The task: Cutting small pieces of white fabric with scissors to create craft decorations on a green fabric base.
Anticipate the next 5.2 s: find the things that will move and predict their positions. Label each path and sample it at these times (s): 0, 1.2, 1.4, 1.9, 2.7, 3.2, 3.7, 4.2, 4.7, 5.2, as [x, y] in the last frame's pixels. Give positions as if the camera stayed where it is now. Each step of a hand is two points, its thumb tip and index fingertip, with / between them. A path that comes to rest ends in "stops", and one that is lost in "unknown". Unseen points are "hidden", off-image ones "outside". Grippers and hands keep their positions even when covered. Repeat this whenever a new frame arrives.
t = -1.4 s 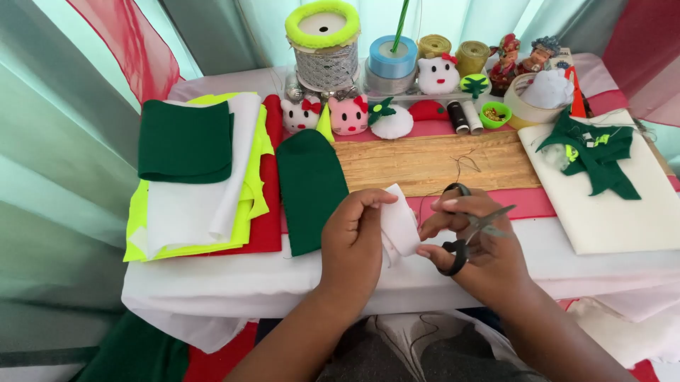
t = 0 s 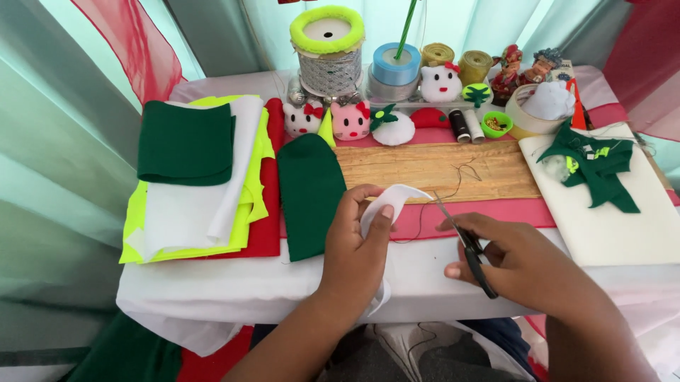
black-handled scissors: [467, 246] [447, 248] [452, 249] [444, 255] [442, 254] [450, 245] [457, 236] [447, 252] [446, 251] [449, 245]
white fabric strip: [385, 207] [400, 220] [399, 221] [396, 218] [399, 219] [408, 218] [396, 211] [401, 218] [400, 222] [397, 229]
left hand: [387, 208]/[385, 194] [402, 212]/[404, 218] [401, 213]/[404, 217] [400, 226]/[402, 197] [401, 228]/[407, 194] [411, 231]/[411, 195] [382, 218]/[397, 215] [404, 227]/[407, 221] [409, 231]/[412, 226] [394, 229]/[412, 223]
right hand: [448, 271]/[442, 233] [431, 270]/[417, 240] [436, 270]/[426, 243] [427, 282]/[421, 256] [429, 280]/[421, 253] [433, 267]/[423, 244] [438, 254]/[432, 232] [431, 278]/[426, 253] [430, 275]/[420, 248] [432, 265]/[421, 242]

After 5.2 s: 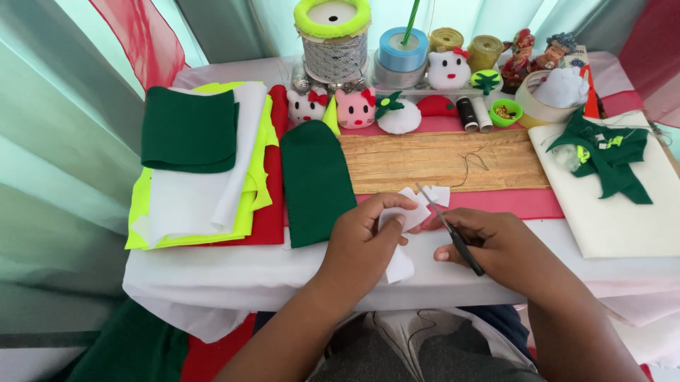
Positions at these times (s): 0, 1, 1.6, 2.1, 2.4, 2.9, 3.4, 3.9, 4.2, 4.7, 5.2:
black-handled scissors: [454, 235] [452, 238] [450, 239] [448, 242] [446, 244] [446, 242] [447, 240] [452, 250] [453, 234] [452, 243] [449, 247]
white fabric strip: [402, 218] [406, 211] [393, 205] [391, 203] [397, 208] [398, 207] [397, 207] [403, 224] [397, 217] [385, 197] [399, 210]
left hand: [398, 218]/[416, 212] [406, 228]/[422, 185] [381, 205]/[397, 191] [393, 206]/[391, 193] [404, 214]/[400, 193] [403, 216]/[399, 190] [409, 214]/[399, 189] [421, 228]/[414, 194] [410, 222]/[407, 193] [384, 200]/[376, 183] [412, 219]/[413, 194]
right hand: [436, 254]/[425, 232] [432, 260]/[435, 238] [433, 262]/[434, 231] [429, 268]/[432, 232] [427, 272]/[427, 232] [428, 267]/[424, 229] [431, 267]/[428, 235] [432, 277]/[429, 246] [433, 257]/[428, 228] [432, 269]/[427, 236] [432, 274]/[425, 243]

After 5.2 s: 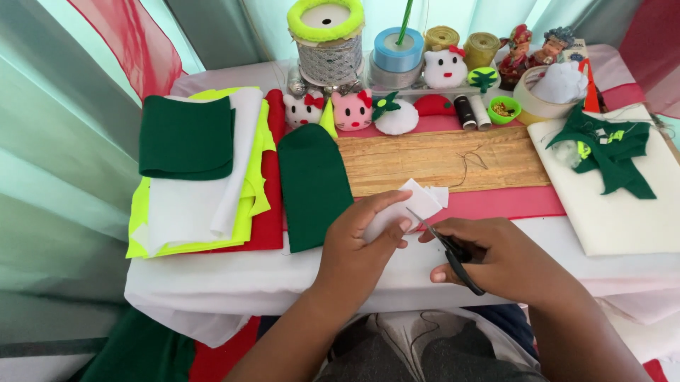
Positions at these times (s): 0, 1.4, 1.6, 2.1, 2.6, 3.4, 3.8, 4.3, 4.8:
black-handled scissors: [448, 249] [445, 243] [448, 235] [471, 225] [471, 247] [464, 206] [423, 191] [441, 217] [460, 230]
white fabric strip: [395, 214] [402, 221] [401, 223] [418, 240] [426, 246] [526, 202] stops
left hand: [409, 222]/[409, 198] [420, 232]/[403, 173] [418, 228]/[406, 175] [413, 245]/[440, 208] [438, 264]/[437, 193] [412, 226]/[419, 201] [411, 230]/[422, 210] [397, 218]/[400, 189] [413, 223]/[415, 206]
right hand: [431, 276]/[424, 246] [430, 271]/[429, 250] [430, 259]/[427, 237] [440, 244]/[446, 220] [446, 245]/[452, 226] [461, 221]/[457, 191] [433, 206]/[429, 179] [412, 229]/[418, 209] [427, 228]/[446, 215]

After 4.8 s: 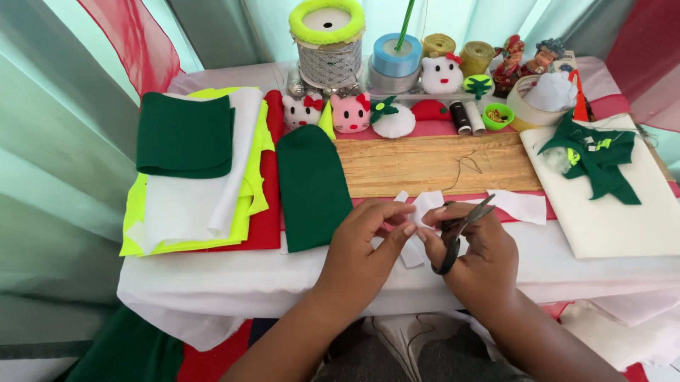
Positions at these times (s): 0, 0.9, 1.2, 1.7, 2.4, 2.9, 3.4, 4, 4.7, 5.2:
black-handled scissors: [458, 230] [461, 225] [462, 220] [460, 221] [450, 221] [446, 225] [466, 224] [441, 232] [435, 240] [435, 237]
small white fabric heart piece: [419, 220] [408, 218] [406, 219] [413, 227] [410, 225] [410, 233] [418, 229] [417, 192] stops
left hand: [413, 223]/[414, 206] [402, 219]/[401, 212] [401, 216]/[403, 215] [408, 227]/[408, 219] [406, 230]/[403, 201] [404, 235]/[407, 200] [420, 235]/[416, 201] [419, 199]/[406, 187] [418, 203]/[392, 175] [417, 201]/[391, 173]
right hand: [425, 229]/[444, 216] [419, 236]/[437, 214] [419, 231]/[438, 211] [420, 231]/[438, 214] [419, 231]/[434, 214] [418, 234]/[430, 217] [426, 229]/[447, 215] [409, 257]/[419, 222] [406, 262]/[421, 236] [405, 256]/[421, 231]

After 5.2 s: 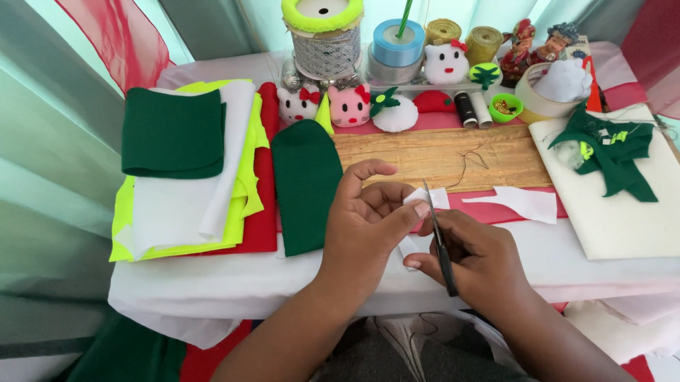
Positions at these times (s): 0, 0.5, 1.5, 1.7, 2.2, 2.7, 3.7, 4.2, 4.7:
black-handled scissors: [440, 242] [437, 247] [431, 246] stops
small white fabric heart piece: [416, 198] [412, 204] [401, 201] [400, 201] [396, 204] [405, 202] [401, 209] stops
left hand: [421, 206]/[393, 175] [416, 214]/[389, 174] [402, 208]/[372, 164] [395, 204]/[368, 160] [393, 202]/[369, 163] [405, 211]/[387, 174] [400, 217]/[380, 177] [400, 217]/[383, 181] [405, 217]/[383, 183]
right hand: [408, 262]/[425, 235] [406, 271]/[420, 240] [399, 269]/[418, 246] [398, 272]/[415, 244] [399, 272]/[415, 248] [401, 268]/[419, 246] [400, 275]/[414, 249] [410, 282]/[422, 258] [405, 275]/[420, 247]

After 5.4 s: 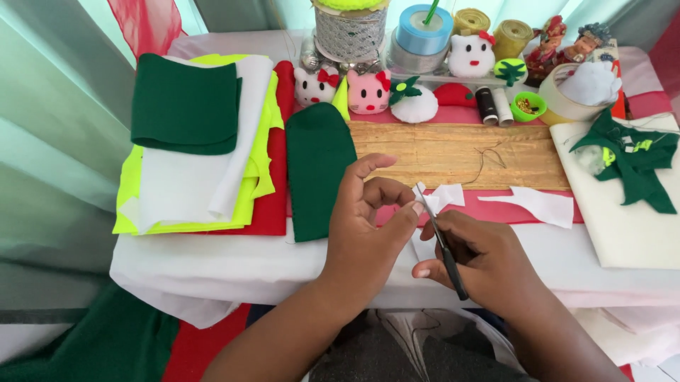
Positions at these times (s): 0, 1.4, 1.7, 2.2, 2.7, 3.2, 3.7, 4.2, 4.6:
black-handled scissors: [443, 244] [511, 209] [530, 242] [530, 208] [527, 210] [509, 218] stops
small white fabric heart piece: [419, 199] [415, 197] [455, 223] [460, 217] [437, 223] [346, 206] [350, 208] [347, 211] [359, 211]
rounded green fabric base: [319, 171] [319, 171] [319, 171] [319, 171] [319, 171] [319, 171] [319, 171] [319, 171] [340, 172]
left hand: [414, 208]/[396, 163] [413, 206]/[422, 183] [452, 234]/[451, 222] [439, 228]/[435, 214] [435, 221]/[425, 201] [328, 202]/[333, 175] [326, 221]/[353, 197] [339, 232]/[349, 226] [390, 285]/[369, 234]
right hand: [412, 273]/[429, 245] [467, 215]/[485, 203] [468, 242]/[501, 222] [470, 223]/[505, 200] [472, 222]/[493, 207] [459, 233]/[473, 221] [456, 236]/[469, 222] [457, 236]/[473, 221] [459, 236]/[474, 218]

